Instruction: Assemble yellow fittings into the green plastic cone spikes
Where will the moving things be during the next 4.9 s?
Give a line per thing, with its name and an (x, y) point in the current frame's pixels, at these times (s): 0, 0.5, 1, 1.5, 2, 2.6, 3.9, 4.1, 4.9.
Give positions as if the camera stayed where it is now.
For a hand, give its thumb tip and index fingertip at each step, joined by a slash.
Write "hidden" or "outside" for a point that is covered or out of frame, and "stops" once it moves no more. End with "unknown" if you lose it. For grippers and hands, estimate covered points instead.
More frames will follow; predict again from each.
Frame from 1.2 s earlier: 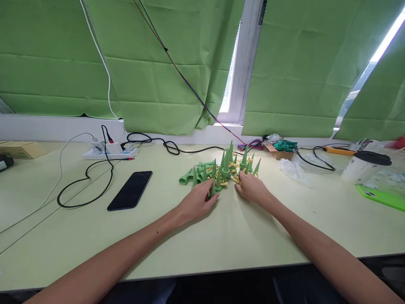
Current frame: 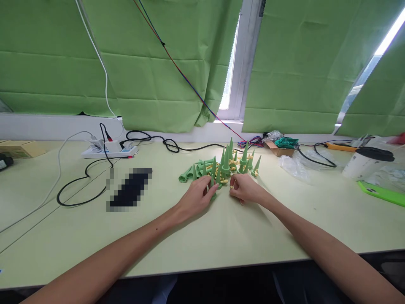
small yellow fitting: (232, 187) (226, 189) (231, 184) (222, 191) (218, 193) (216, 189) stops
left hand: (217, 184)/(210, 193) (216, 186)/(211, 191) (217, 187)/(211, 193) (217, 184)/(207, 192) (217, 184)/(215, 189) (214, 176)/(211, 187) (215, 179)/(213, 187) (215, 180)/(213, 188) (215, 183)/(212, 189)
right hand: (235, 191)/(232, 189) (230, 195)/(227, 193) (235, 187)/(234, 187) (223, 197)/(223, 198) (221, 192)/(223, 197) (221, 188)/(220, 188) (220, 189)/(217, 188) (220, 189)/(216, 190) (218, 191)/(214, 192)

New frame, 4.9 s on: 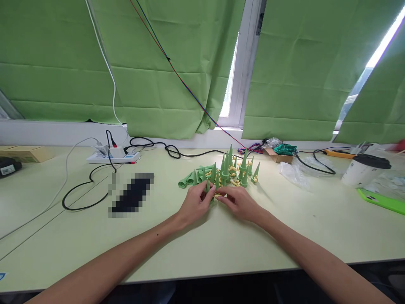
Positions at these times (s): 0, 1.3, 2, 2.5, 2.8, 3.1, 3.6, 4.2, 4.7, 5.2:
green plastic cone spike: (211, 195) (211, 193) (215, 189) (217, 195) (217, 190) (217, 189) (219, 190) (216, 192) (217, 192) (221, 186)
small yellow fitting: (216, 197) hidden (222, 187) (222, 189) (224, 190) (226, 191) (226, 189) (222, 193) (223, 193) (230, 188)
left hand: (215, 189)/(213, 194) (220, 194)/(218, 191) (208, 181)/(209, 193) (216, 186)/(208, 198) (221, 195)/(218, 192) (221, 196)/(219, 190) (214, 181)/(213, 200) (221, 195)/(211, 204) (221, 199)/(220, 201) (212, 182)/(214, 202)
right hand: (218, 197)/(215, 197) (220, 192)/(227, 204) (224, 187)/(225, 195) (225, 188)/(227, 197) (225, 186)/(232, 197) (226, 185)/(234, 198) (228, 186)/(230, 195) (223, 190)/(228, 200) (224, 188)/(234, 200) (231, 181)/(235, 193)

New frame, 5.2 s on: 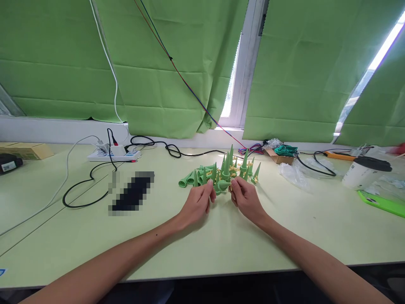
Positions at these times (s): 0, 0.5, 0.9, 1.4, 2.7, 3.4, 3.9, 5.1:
green plastic cone spike: (221, 186) (221, 196) (223, 201) (220, 196) (219, 195) (218, 193) (219, 188) (221, 202)
small yellow fitting: (230, 187) (225, 191) (225, 192) (225, 192) hidden (223, 194) (223, 192) (223, 198)
left hand: (213, 182)/(214, 202) (220, 186)/(225, 211) (221, 190)/(219, 210) (221, 195)/(213, 205) (219, 185)/(217, 204) (221, 195)/(211, 201) (217, 194)/(219, 192) (222, 197)/(218, 204)
right hand: (231, 180)/(235, 193) (226, 186)/(230, 197) (226, 186)/(233, 199) (225, 186)/(234, 200) (226, 188)/(233, 200) (224, 189)/(232, 202) (224, 184)/(232, 199) (225, 189)/(233, 201)

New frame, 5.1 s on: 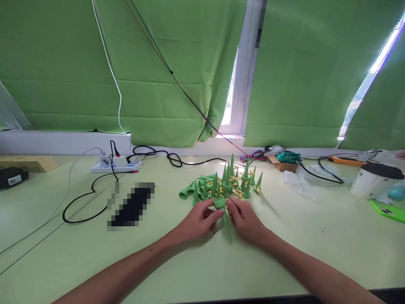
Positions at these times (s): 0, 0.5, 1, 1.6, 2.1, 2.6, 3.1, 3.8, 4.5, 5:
green plastic cone spike: (223, 215) (222, 207) (221, 202) (220, 208) (222, 207) (218, 204) (220, 204) (224, 208) (225, 199) (222, 211)
small yellow fitting: (226, 210) hidden hidden (225, 207) (226, 210) (223, 205) (226, 200) (229, 207) (231, 205) (228, 208)
left hand: (224, 209)/(221, 216) (217, 210)/(226, 206) (217, 199)/(218, 219) (223, 205)/(221, 217) (223, 215)/(223, 220) (215, 207)/(225, 203) (219, 195)/(219, 209) (225, 208)/(221, 211) (225, 206)/(218, 212) (223, 202)/(216, 226)
right hand: (227, 201)/(236, 213) (227, 199)/(234, 215) (229, 199)/(234, 213) (227, 204)/(235, 216) (226, 201)/(236, 215) (225, 200)/(232, 214) (229, 198)/(230, 208) (229, 199)/(237, 212) (232, 195)/(238, 210) (228, 203)/(234, 216)

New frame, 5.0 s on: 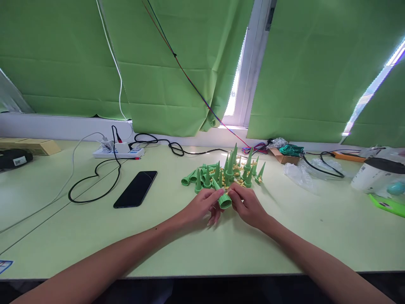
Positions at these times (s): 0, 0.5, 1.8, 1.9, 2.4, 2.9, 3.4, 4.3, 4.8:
left hand: (225, 189)/(217, 211) (227, 201)/(225, 207) (228, 192)/(220, 199) (228, 194)/(219, 197) (227, 194)/(224, 189) (226, 191)/(226, 183) (226, 191)/(228, 183) (228, 200)/(231, 188) (228, 200)/(231, 188)

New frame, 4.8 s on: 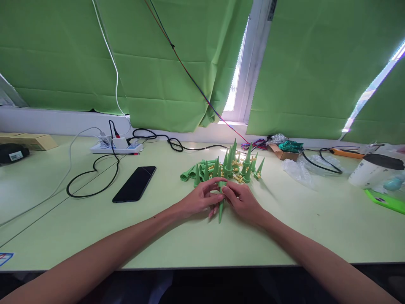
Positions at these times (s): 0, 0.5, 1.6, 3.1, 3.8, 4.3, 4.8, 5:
green plastic cone spike: (221, 197) (221, 196) (209, 195) stops
left hand: (226, 195)/(230, 183) (226, 201)/(229, 182) (210, 196)/(212, 186) (217, 189)/(213, 186) (217, 191)/(214, 190) stops
right hand: (224, 187)/(233, 199) (223, 186)/(233, 199) (232, 180)/(233, 184) (238, 183)/(239, 182) (239, 183)/(240, 184) (242, 184)/(241, 183) (241, 182)/(240, 183) (240, 181)/(240, 183)

